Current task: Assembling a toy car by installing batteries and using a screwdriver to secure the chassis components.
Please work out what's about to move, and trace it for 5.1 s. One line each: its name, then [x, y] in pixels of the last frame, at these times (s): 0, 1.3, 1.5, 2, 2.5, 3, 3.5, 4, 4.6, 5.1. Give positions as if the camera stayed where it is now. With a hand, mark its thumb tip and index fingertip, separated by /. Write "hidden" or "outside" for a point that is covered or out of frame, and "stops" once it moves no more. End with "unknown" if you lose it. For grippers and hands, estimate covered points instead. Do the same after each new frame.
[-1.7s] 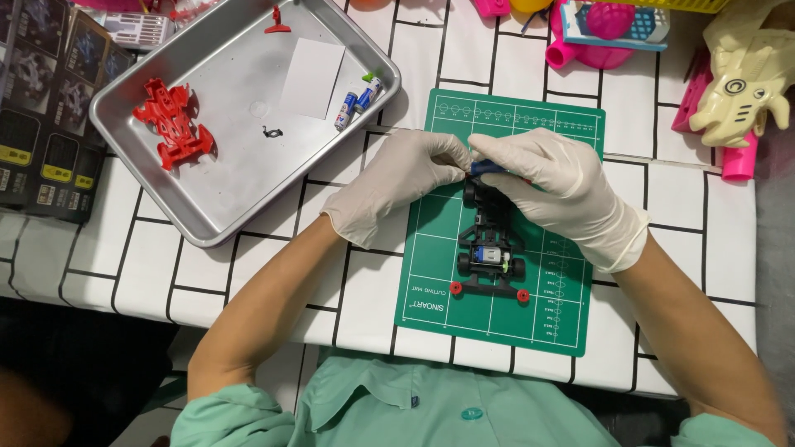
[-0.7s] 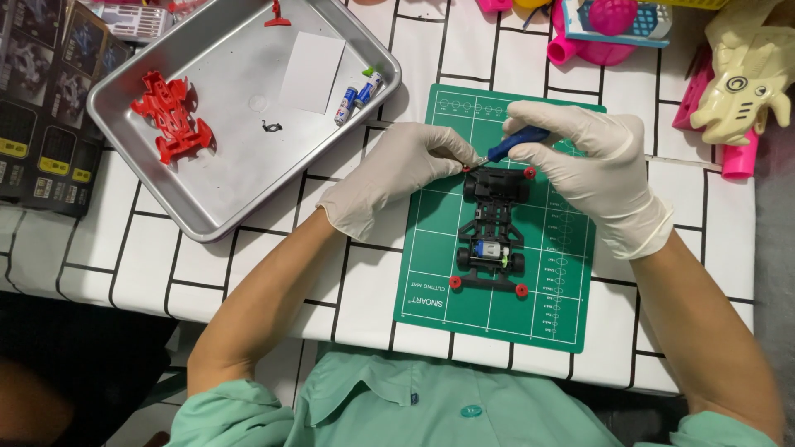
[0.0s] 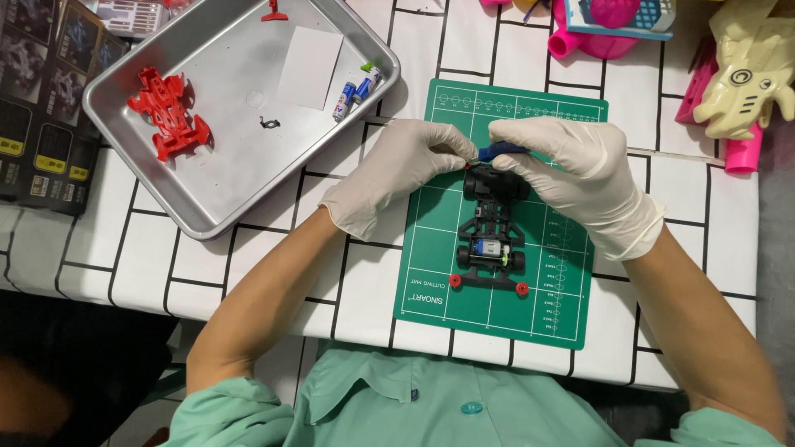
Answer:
blue-handled screwdriver: [496, 151] [486, 159] [485, 158] [481, 165] [480, 164] [481, 163] [479, 162] [477, 170] stops
black toy car chassis with red rollers: [492, 228] [493, 236] [492, 236] [492, 238] [490, 239] [490, 240] [491, 242] stops
left hand: [466, 164]/[473, 160] [467, 174]/[475, 165] [467, 173]/[473, 167] [466, 174]/[468, 170] [465, 175]/[470, 167] [464, 177]/[474, 171] [464, 180]/[470, 175] stops
right hand: [493, 160]/[496, 130] [535, 141]/[481, 130] [509, 143]/[479, 124] [503, 143]/[471, 130] [485, 158]/[474, 135] [488, 156]/[474, 133] [493, 150]/[474, 133] [484, 162]/[471, 144] [479, 164]/[465, 143] [486, 164]/[463, 145]

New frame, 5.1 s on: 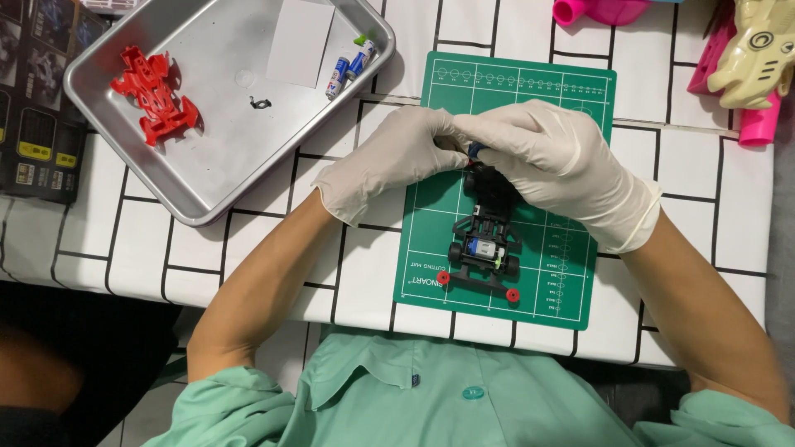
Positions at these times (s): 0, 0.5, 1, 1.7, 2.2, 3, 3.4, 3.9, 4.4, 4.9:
blue-handled screwdriver: [475, 149] [480, 147] [507, 131] [609, 122] [624, 113] [589, 139] [559, 162] [547, 167] [548, 172] [544, 176]
left hand: [463, 160]/[466, 156] [467, 162]/[473, 157] [474, 160]/[479, 156] [250, 88]/[257, 79] [258, 103]/[249, 98] [444, 134]/[459, 99] [473, 172]/[496, 114] [483, 185]/[508, 126] [482, 187]/[510, 129] [482, 189]/[509, 134]
right hand: [487, 139]/[462, 118] [479, 136]/[473, 116] [495, 135]/[505, 100] [593, 130]/[627, 76] [608, 114]/[641, 72] [579, 147]/[605, 99] [551, 171]/[569, 141] [539, 176]/[553, 149] [538, 182]/[551, 153] [536, 186]/[549, 158]

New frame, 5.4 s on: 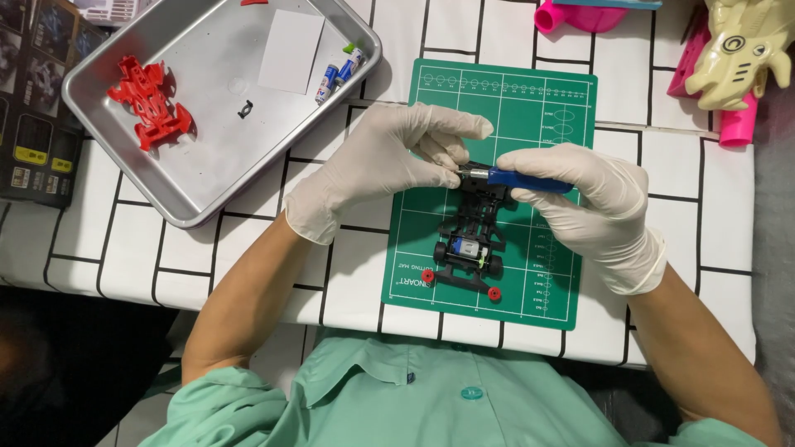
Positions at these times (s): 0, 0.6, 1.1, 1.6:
blue-handled screwdriver: [518, 180] [516, 181] [517, 191] [494, 222]
left hand: [459, 186]/[482, 133] [464, 187]/[488, 140] [474, 205]/[506, 162] [457, 237]/[498, 208]
right hand: [508, 188]/[516, 159] [509, 186]/[514, 163] [513, 194]/[537, 153] [494, 225]/[499, 186]

